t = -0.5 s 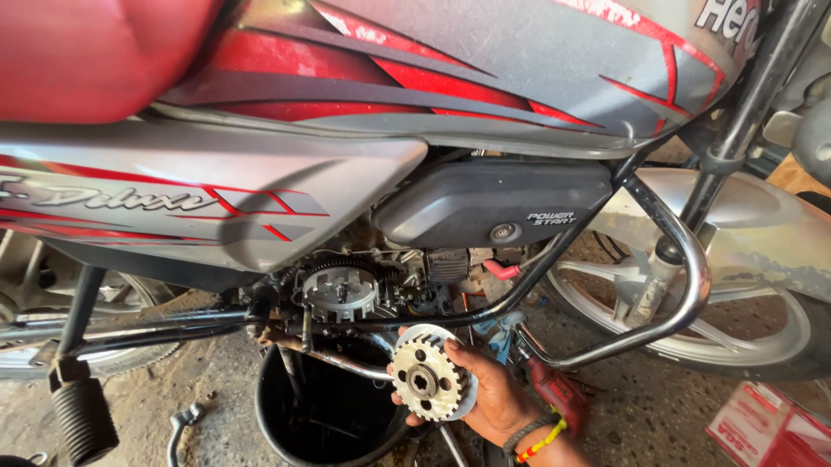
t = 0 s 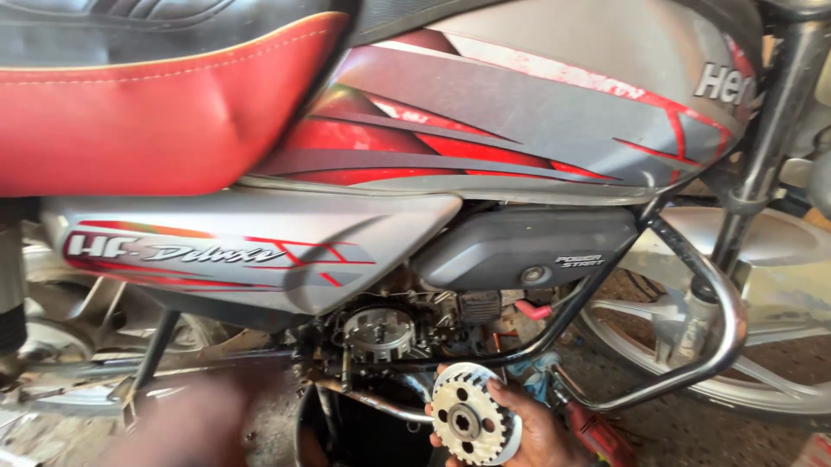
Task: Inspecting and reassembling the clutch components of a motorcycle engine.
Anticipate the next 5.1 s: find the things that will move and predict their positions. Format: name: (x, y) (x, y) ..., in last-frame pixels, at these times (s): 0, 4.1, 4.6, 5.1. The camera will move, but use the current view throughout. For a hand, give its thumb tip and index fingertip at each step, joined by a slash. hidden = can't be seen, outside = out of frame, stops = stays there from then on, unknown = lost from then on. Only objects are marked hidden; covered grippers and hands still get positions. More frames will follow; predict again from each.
round toothed metal clutch hub: (471, 415) hidden hidden (245, 380)
right hand: (495, 381)/(443, 370) outside outside outside

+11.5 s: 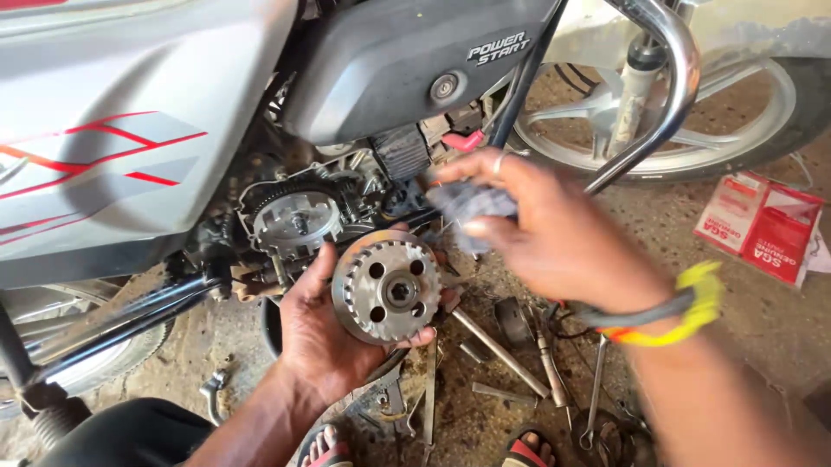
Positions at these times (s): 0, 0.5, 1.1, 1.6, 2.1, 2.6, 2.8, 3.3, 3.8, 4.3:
round toothed metal clutch hub: (390, 289) (391, 298) (324, 256) (323, 245) (340, 253) (374, 273) (358, 270) (331, 245) (330, 237) (366, 263)
small dark grey rag: (470, 208) (428, 224) (395, 261) (411, 309) (407, 245) (440, 219) (427, 247) (436, 277) (517, 312) (501, 278)
left hand: (323, 239)/(403, 231) (381, 294)/(395, 258) (303, 251)/(328, 220) (285, 239)/(317, 217) (304, 251)/(333, 223) (343, 266)/(366, 239) (327, 257)/(353, 235) (286, 237)/(318, 213) (283, 228)/(321, 201) (323, 253)/(357, 221)
right hand: (478, 231)/(449, 189) (430, 225)/(407, 203) (394, 281)/(383, 256) (431, 294)/(415, 287) (400, 270)/(400, 237) (429, 240)/(432, 229) (416, 261)/(415, 259) (445, 291)/(419, 265) (534, 320)/(521, 285) (512, 292)/(516, 253)

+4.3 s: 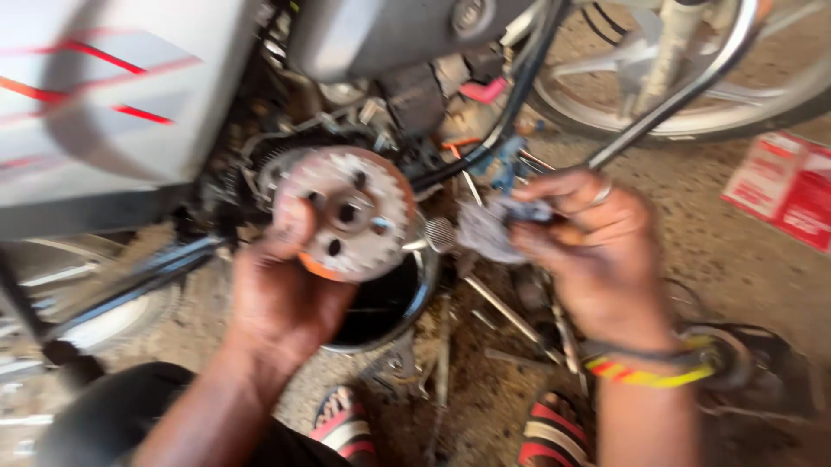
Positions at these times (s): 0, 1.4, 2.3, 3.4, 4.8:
round toothed metal clutch hub: (347, 214) (377, 256) (311, 217) (364, 280) (348, 275)
small dark grey rag: (496, 227) (440, 229) (336, 361) (403, 236) (400, 241)
left hand: (296, 202)/(336, 170) (330, 238)/(371, 214) (268, 184)/(300, 171) (352, 249)/(377, 229) (351, 256)/(370, 230)
right hand: (508, 241)/(512, 199) (435, 237)/(420, 204) (337, 351)/(341, 349) (414, 236)/(402, 223) (410, 246)/(392, 232)

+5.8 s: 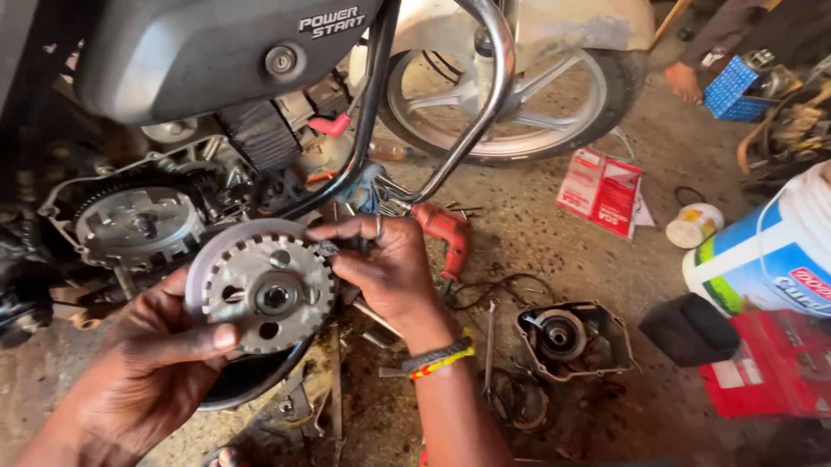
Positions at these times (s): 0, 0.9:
round toothed metal clutch hub: (262, 287) (127, 271)
small dark grey rag: (325, 249) (203, 255)
left hand: (228, 334)/(241, 269) (107, 256)/(132, 234)
right hand: (336, 264)/(322, 237) (211, 279)/(208, 258)

